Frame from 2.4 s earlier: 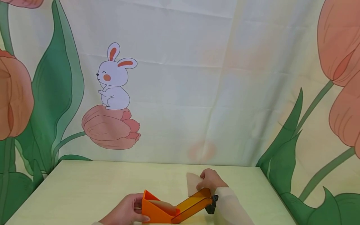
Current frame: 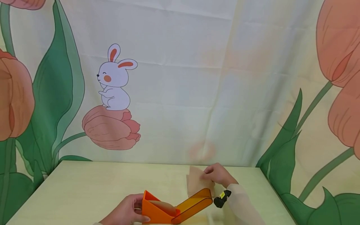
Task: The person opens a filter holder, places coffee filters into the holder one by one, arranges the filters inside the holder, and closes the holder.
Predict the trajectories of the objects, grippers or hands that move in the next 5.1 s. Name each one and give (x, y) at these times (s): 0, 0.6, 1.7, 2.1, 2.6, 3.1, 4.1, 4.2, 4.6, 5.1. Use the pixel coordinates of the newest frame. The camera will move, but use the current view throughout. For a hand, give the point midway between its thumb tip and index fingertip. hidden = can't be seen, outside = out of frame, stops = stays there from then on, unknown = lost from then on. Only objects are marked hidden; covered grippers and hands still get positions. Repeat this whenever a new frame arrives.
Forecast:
brown paper coffee filter: (200, 179) (199, 175) (188, 174) (181, 179) (172, 187) (167, 192) (164, 198) (164, 198) (162, 199) (160, 200)
right hand: (195, 170) (194, 166) (186, 165) (181, 169) (171, 175) (167, 181) (163, 185) (162, 185) (162, 186) (161, 191)

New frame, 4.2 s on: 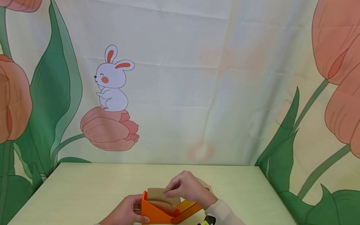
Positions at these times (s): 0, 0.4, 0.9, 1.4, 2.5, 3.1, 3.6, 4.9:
right hand: (161, 185) (161, 187) (160, 191) (160, 195) (163, 191) (184, 167) (190, 170) (191, 176)

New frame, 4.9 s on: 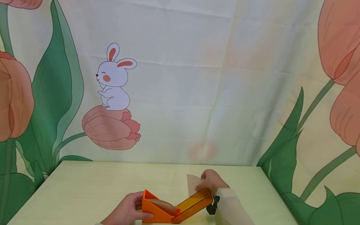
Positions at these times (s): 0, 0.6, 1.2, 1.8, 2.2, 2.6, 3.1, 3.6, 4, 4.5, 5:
brown paper coffee filter: (195, 184) (195, 184) (197, 181) (198, 179) (197, 176) (192, 177) (184, 181) (177, 188) (173, 191) (169, 194) (166, 197)
right hand: (192, 176) (193, 175) (194, 174) (193, 169) (191, 167) (187, 167) (179, 168) (173, 173) (169, 177) (165, 180) (164, 183)

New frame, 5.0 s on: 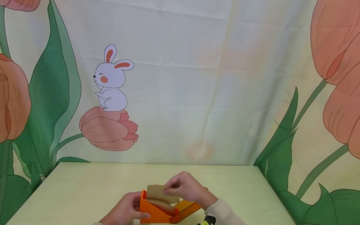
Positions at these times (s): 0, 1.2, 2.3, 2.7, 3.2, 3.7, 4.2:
brown paper coffee filter: (162, 194) (158, 198) (157, 203) (158, 203) (159, 204) hidden hidden
right hand: (161, 183) (158, 189) (157, 197) (158, 196) (170, 184) (189, 185) (194, 186)

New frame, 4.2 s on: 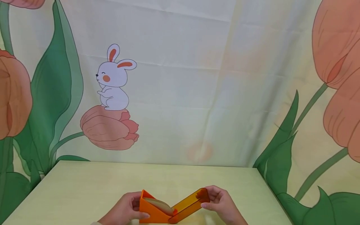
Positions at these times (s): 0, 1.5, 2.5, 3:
right hand: (194, 187) (174, 178) (147, 180) (147, 181)

